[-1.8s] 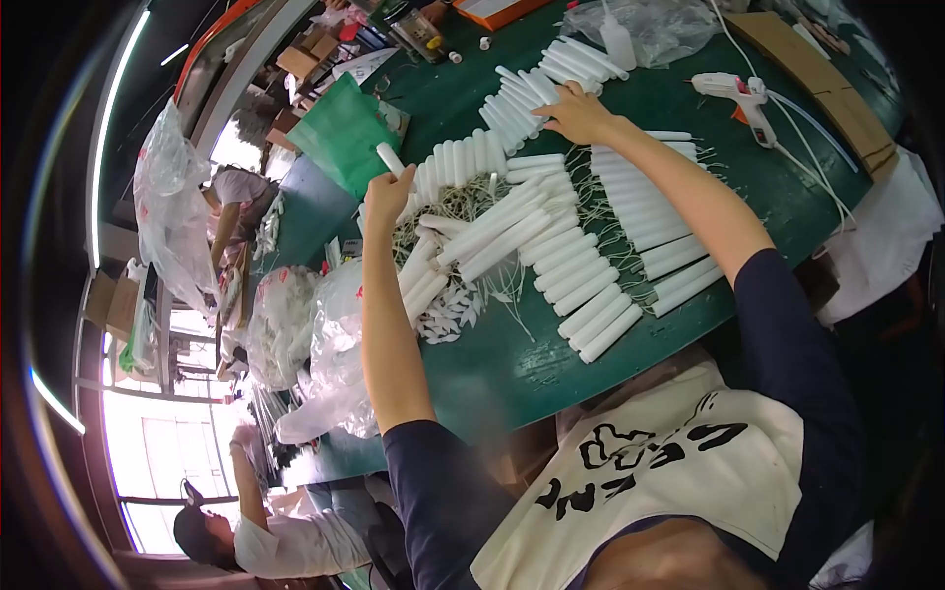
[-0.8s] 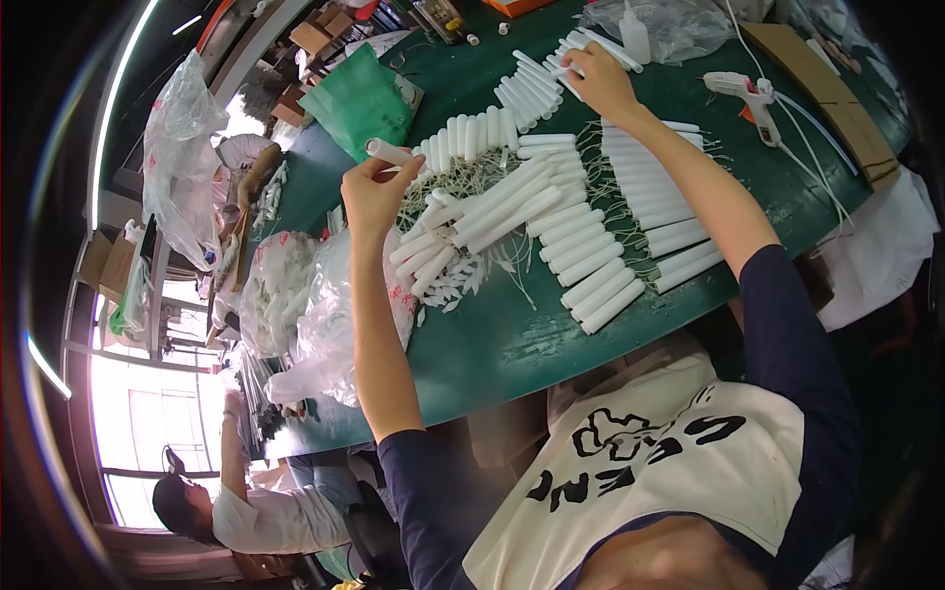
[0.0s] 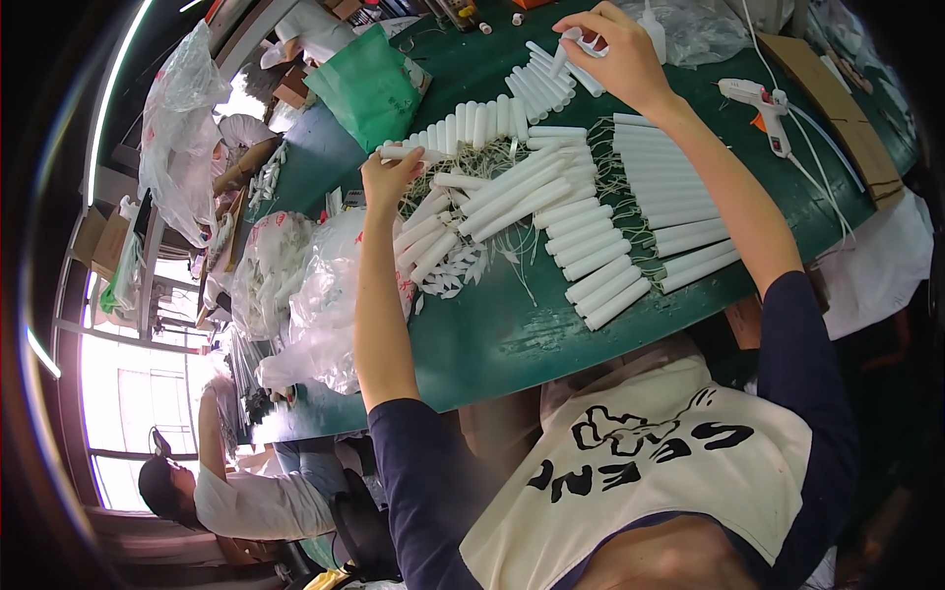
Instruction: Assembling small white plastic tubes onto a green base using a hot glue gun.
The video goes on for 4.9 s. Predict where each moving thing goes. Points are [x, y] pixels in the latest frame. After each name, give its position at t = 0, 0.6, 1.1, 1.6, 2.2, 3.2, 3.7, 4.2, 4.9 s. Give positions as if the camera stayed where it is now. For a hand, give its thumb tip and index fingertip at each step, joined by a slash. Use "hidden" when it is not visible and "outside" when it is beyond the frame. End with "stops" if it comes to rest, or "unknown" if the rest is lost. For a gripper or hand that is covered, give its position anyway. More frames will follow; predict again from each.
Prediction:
short white plastic tube with wires: hidden hidden [376, 171] [286, 91] [432, 271] [464, 329] stops
long white plastic tube: [563, 53] [580, 71] [575, 51] [584, 57] [596, 161] [619, 212] [630, 202] [665, 189] [629, 235]
left hand: [418, 144]/[406, 142] [415, 131]/[400, 138] [388, 167]/[370, 178] [317, 91]/[316, 105] [447, 276]/[431, 260] [539, 250]/[540, 241] [537, 255]/[538, 246] [539, 254]/[538, 248] [520, 304]/[514, 262]
right hand: [567, 43]/[566, 31] [577, 53]/[565, 38] [573, 55]/[559, 26] [564, 75]/[564, 61] [571, 201]/[606, 180] [594, 244]/[611, 217] [597, 234]/[612, 199] [603, 229]/[615, 206] [595, 256]/[581, 236]

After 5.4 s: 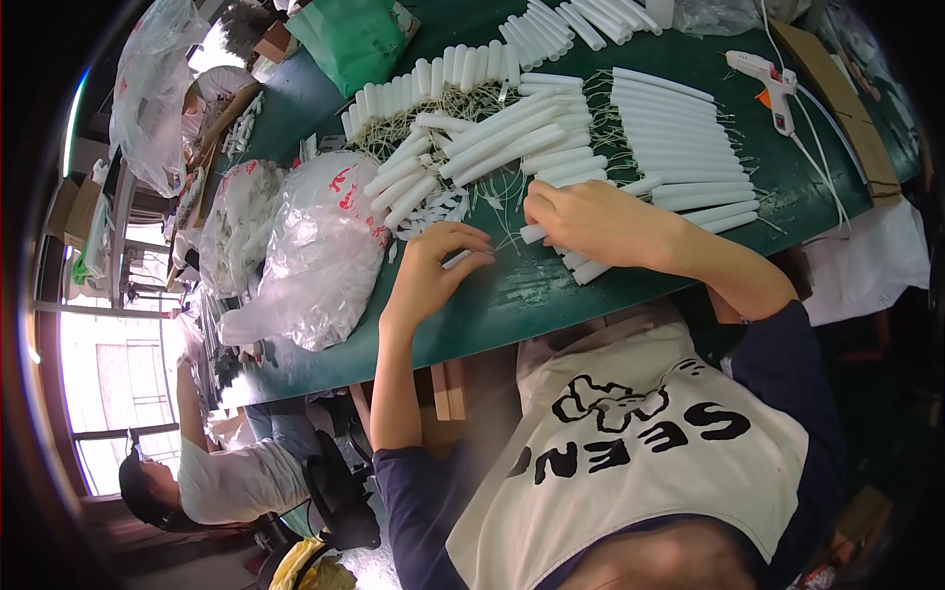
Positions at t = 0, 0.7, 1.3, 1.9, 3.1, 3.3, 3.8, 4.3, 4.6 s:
short white plastic tube with wires: [449, 264] hidden hidden hidden hidden hidden [455, 251] [458, 247] [463, 247]
long white plastic tube: [594, 208] [577, 201] [584, 186] [580, 198] [580, 192] [577, 194] [567, 199] [561, 189] [562, 188]
left hand: [484, 256]/[484, 249] [479, 238]/[479, 220] [479, 244]/[481, 232] [481, 238]/[478, 222] [483, 229]/[487, 214] [481, 232]/[483, 212] [480, 232]/[476, 209] [481, 227]/[454, 194] [489, 230]/[472, 189]
right hand: [556, 229]/[547, 212] [527, 234]/[515, 216] [547, 212]/[532, 196] [546, 228]/[531, 212] [551, 211]/[546, 195] [550, 212]/[541, 194] [542, 224]/[531, 204] [533, 214]/[516, 200] [538, 214]/[520, 207]

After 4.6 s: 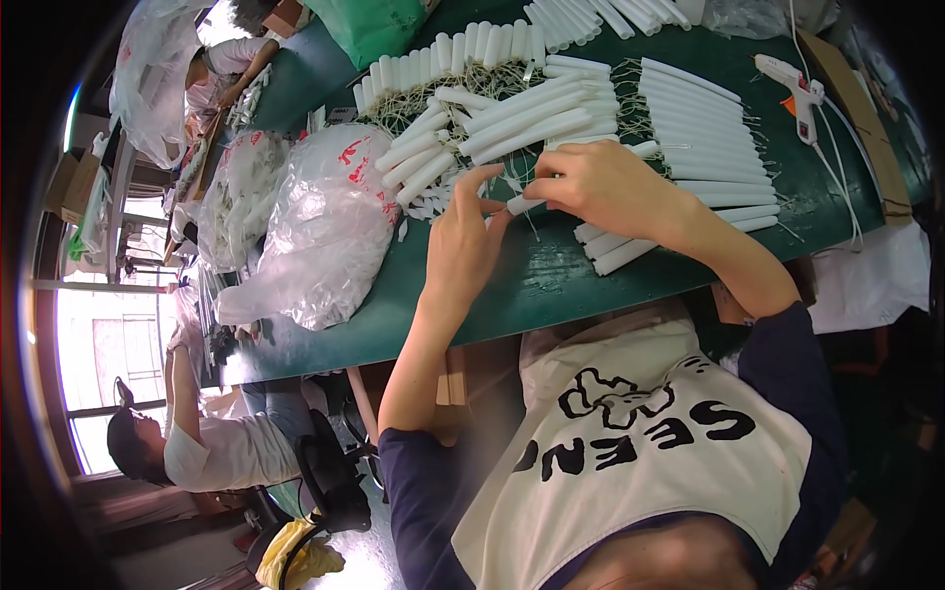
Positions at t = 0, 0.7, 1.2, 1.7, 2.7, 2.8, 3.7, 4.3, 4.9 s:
short white plastic tube with wires: [481, 229] [478, 234] [406, 126] [407, 131] hidden hidden hidden hidden hidden
long white plastic tube: [585, 174] [584, 175] [503, 104] [507, 100] [521, 97] [521, 97] hidden hidden hidden
short white plastic tube with wires: hidden hidden hidden hidden [374, 77] [385, 66] [251, 49] [416, 209] [432, 225]
left hand: [506, 213]/[492, 168] [490, 234]/[477, 221] [414, 123]/[408, 108] [405, 121]/[404, 115] [393, 75]/[368, 83] [386, 72]/[362, 82] [299, 19]/[293, 19] [452, 206]/[448, 179] [488, 214]/[483, 193]
right hand: [559, 199]/[541, 191] [563, 200]/[549, 197] [490, 114]/[476, 102] [475, 108]/[468, 100] [589, 113]/[586, 110] [589, 113]/[586, 111] [582, 124]/[573, 114] [577, 146]/[578, 139] [585, 193]/[574, 180]

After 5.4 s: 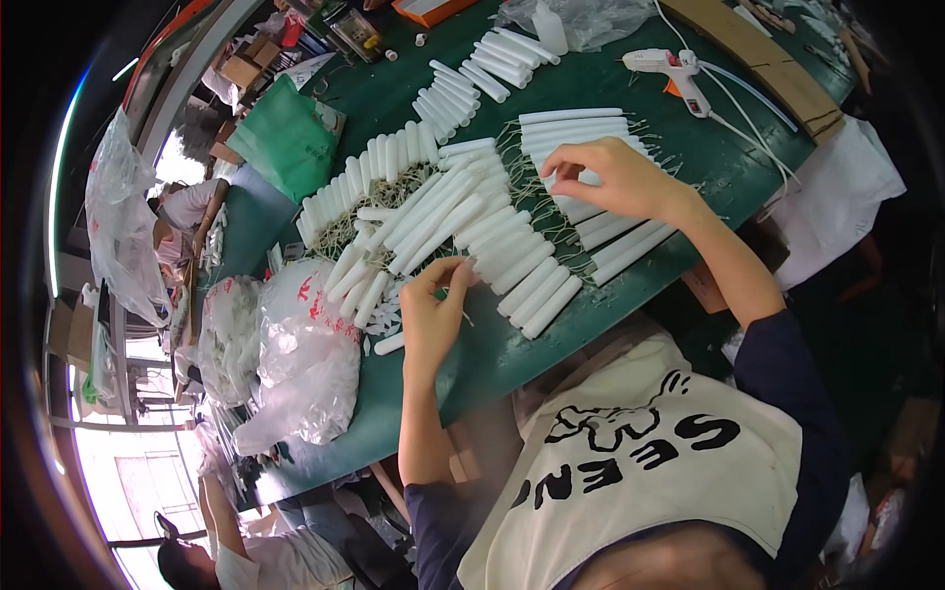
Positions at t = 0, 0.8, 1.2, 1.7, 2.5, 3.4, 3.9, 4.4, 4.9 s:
long white plastic tube: [486, 81] [488, 79] [495, 72] [555, 88] [556, 209] [521, 250] [507, 249] [504, 263] [505, 262]
left hand: [467, 265]/[467, 260] [426, 274]/[430, 266] [437, 276]/[438, 266] [432, 267]/[436, 259] [477, 271]/[472, 250] [451, 310]/[450, 298] [438, 309]/[435, 294] [425, 308]/[423, 301] [431, 314]/[426, 309]
right hand: [557, 189]/[550, 174] [498, 108]/[496, 101] [507, 70]/[509, 61] [529, 43]/[526, 38] [515, 246]/[500, 219] [490, 284]/[484, 272] [486, 277]/[474, 269] [474, 291]/[466, 274] [476, 294]/[461, 275]

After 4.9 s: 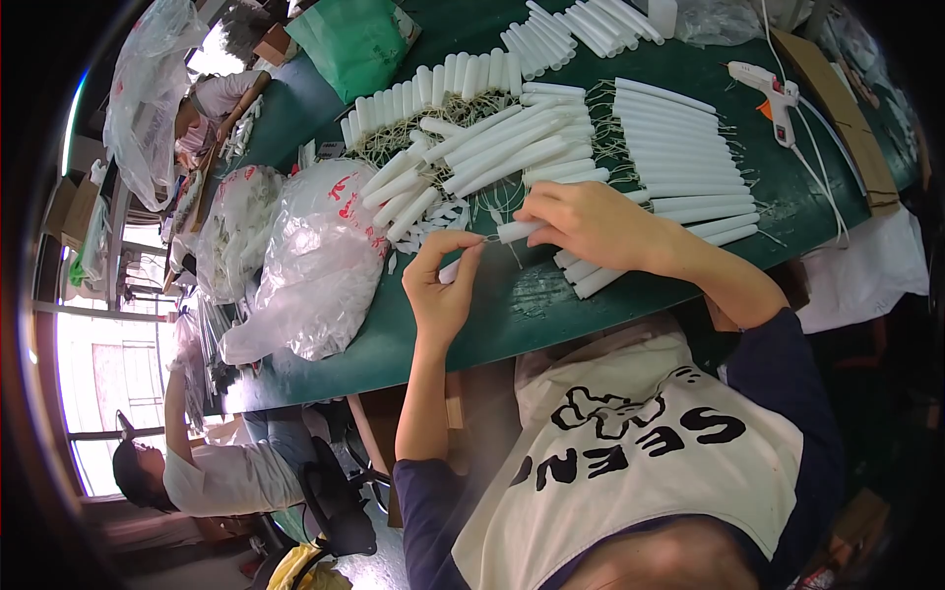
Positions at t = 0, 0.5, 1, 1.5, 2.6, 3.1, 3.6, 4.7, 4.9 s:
short white plastic tube with wires: [450, 270] [452, 270] [450, 270] [456, 272] [465, 273] [398, 194] [404, 204] stops
long white plastic tube: [576, 212] [576, 221] [572, 225] [569, 218] [555, 211] [491, 137] [484, 138] [493, 135] [493, 135]
short white plastic tube with wires: hidden hidden hidden hidden hidden hidden hidden [348, 102] [318, 83]
left hand: [478, 245]/[475, 238] [477, 248]/[474, 240] [475, 246]/[471, 242] [480, 247]/[480, 242] [469, 280]/[467, 253] [404, 198]/[396, 181] [413, 201]/[405, 189] [357, 109]/[339, 118] [328, 95]/[313, 105]
right hand: [536, 236]/[526, 212] [540, 244]/[538, 220] [538, 249]/[535, 221] [535, 243]/[528, 220] [524, 231]/[513, 212] [477, 149]/[464, 135] [480, 154]/[467, 142] [548, 148]/[543, 133] [541, 147]/[537, 135]

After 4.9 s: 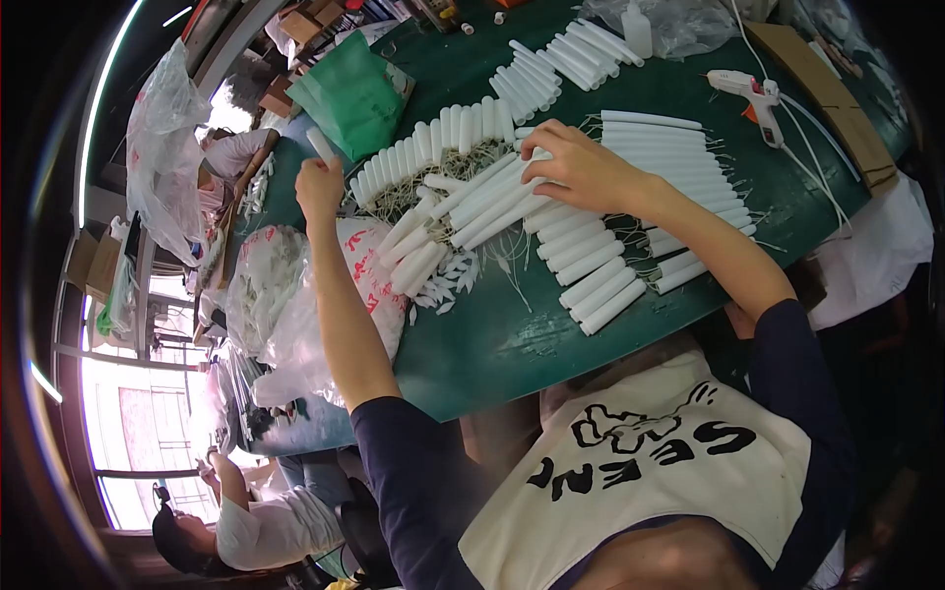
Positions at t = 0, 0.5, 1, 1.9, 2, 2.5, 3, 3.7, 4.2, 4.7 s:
short white plastic tube with wires: [322, 147] [234, 148] [337, 300] [481, 352] [472, 357] [456, 352] stops
long white plastic tube: hidden hidden [581, 67] [580, 75] [581, 84] [576, 162] [598, 194] [601, 216] [622, 191] [614, 195]
left hand: [333, 158]/[321, 168] [267, 143]/[261, 147] [362, 285]/[335, 269] [491, 359]/[479, 341] [478, 361]/[468, 341] [554, 282]/[536, 279] [540, 307]/[535, 302] [559, 295]/[557, 276] [538, 275]/[541, 265] [521, 275]/[525, 267]
right hand: [538, 193]/[532, 181] [548, 158]/[541, 146] [583, 84]/[582, 77] [570, 42]/[584, 34] [572, 52]/[585, 41] [560, 182]/[548, 152] [586, 212]/[572, 186] [592, 248]/[584, 234] [602, 218]/[593, 199] [595, 218]/[598, 194]

